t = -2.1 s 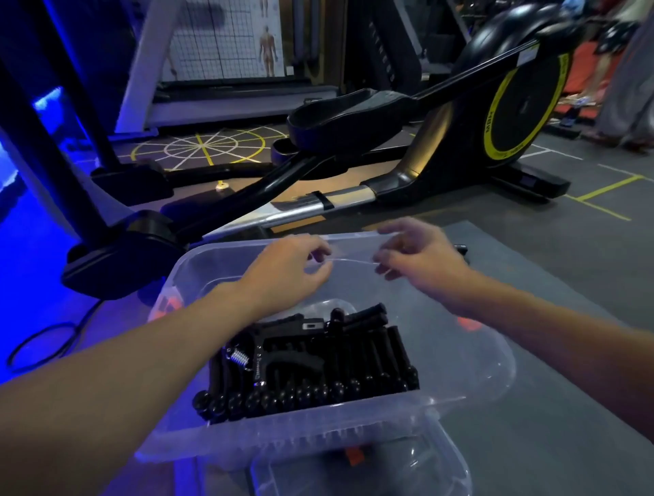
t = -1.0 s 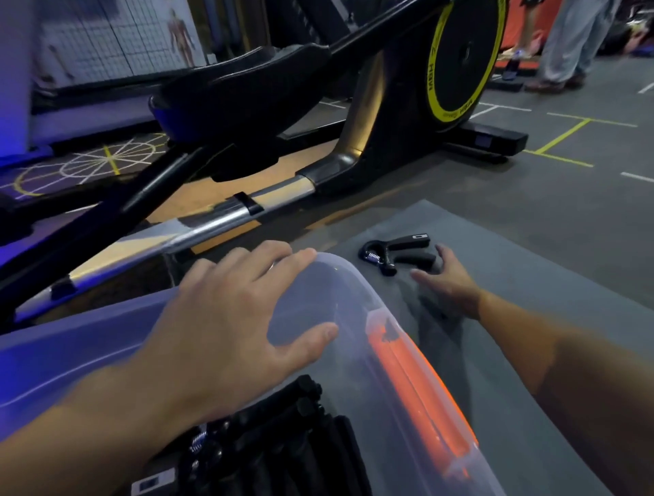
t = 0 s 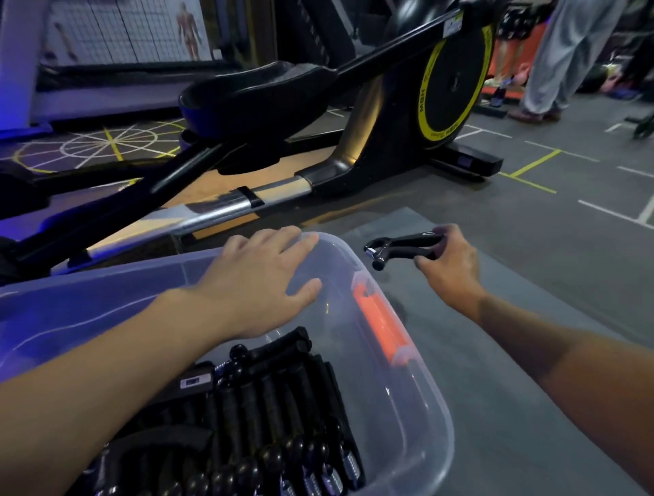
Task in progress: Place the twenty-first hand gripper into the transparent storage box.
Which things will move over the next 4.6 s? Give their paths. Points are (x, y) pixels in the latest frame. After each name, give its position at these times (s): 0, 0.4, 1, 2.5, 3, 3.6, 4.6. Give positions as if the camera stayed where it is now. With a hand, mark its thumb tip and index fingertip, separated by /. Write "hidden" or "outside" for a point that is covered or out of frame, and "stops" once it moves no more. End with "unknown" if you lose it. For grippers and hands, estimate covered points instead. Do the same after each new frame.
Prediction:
black hand gripper: (405, 248) (426, 214) (248, 307) (291, 368) (289, 369) (479, 362) (479, 362)
transparent storage box with orange latches: (215, 378) (215, 378) (215, 378) (215, 378) (215, 378) (213, 388) (233, 367)
left hand: (322, 277)/(317, 231) (303, 263)/(304, 227) (269, 284)/(268, 253) (289, 367)/(294, 352) (276, 365)/(276, 350) outside outside
right hand: (417, 257)/(432, 232) (455, 225)/(477, 182) (309, 321)/(314, 267) (346, 362)/(339, 286) (349, 361)/(341, 289) (328, 370)/(364, 276) (369, 315)/(402, 216)

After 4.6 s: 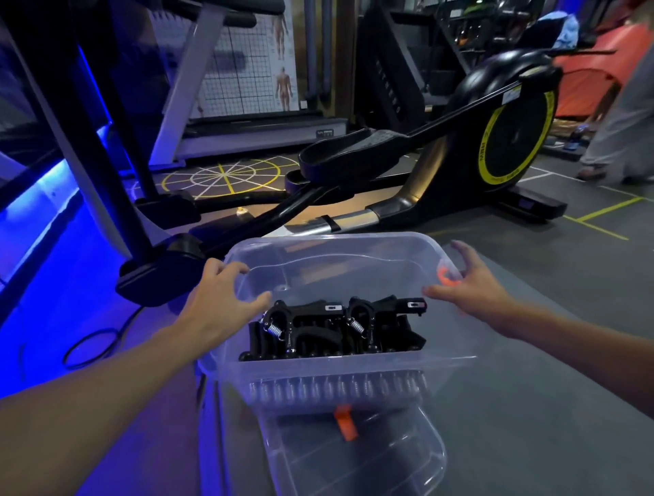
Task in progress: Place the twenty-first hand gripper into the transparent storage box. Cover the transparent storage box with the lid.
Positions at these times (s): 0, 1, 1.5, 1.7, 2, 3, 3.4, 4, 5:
transparent storage box with orange latches: (339, 319) (545, 342) (508, 345) (480, 344) (462, 343) (465, 354) stops
transparent lid with orange handle: (347, 428) (347, 428) (347, 428) (347, 428) (347, 428) (279, 417) (244, 398) (237, 300) (427, 313)
left hand: (272, 295)/(251, 270) (467, 285)/(449, 272) (437, 288)/(419, 272) (412, 288)/(391, 272) (395, 294)/(377, 277) (239, 441)/(223, 430) (204, 418)/(188, 406) (152, 303)/(120, 331) (369, 321)/(349, 301)
right hand: (423, 291)/(447, 241) (653, 334)/outside (597, 337)/(646, 297) (562, 333)/(601, 289) (545, 328)/(578, 292) (333, 447)/(345, 419) (323, 415)/(318, 379) (354, 310)/(363, 263) (514, 375)/(557, 346)

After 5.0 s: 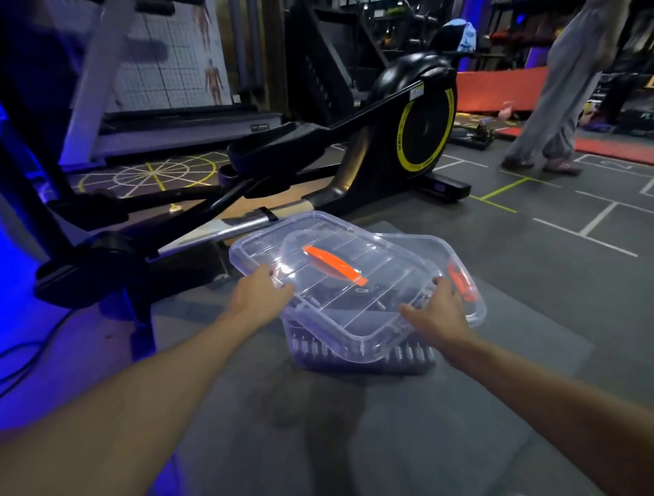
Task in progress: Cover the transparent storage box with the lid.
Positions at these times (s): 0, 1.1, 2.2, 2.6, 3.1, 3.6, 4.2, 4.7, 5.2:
transparent lid with orange handle: (335, 271) (359, 263) (373, 268) (373, 268) (372, 269) (371, 269) (370, 268) (367, 269) (333, 271)
left hand: (289, 284)/(274, 271) (356, 308)/(342, 295) (354, 297)/(347, 273) (356, 297)/(347, 272) (355, 297)/(346, 274) (297, 270)/(274, 263) (282, 270)/(279, 282) (292, 274)/(280, 280) (266, 285)/(253, 281)
right hand: (398, 308)/(429, 284) (445, 298)/(460, 271) (455, 280)/(479, 271) (461, 283)/(482, 264) (466, 280)/(466, 260) (423, 279)/(437, 260) (438, 280)/(458, 261) (424, 281)/(444, 258) (379, 285)/(406, 259)

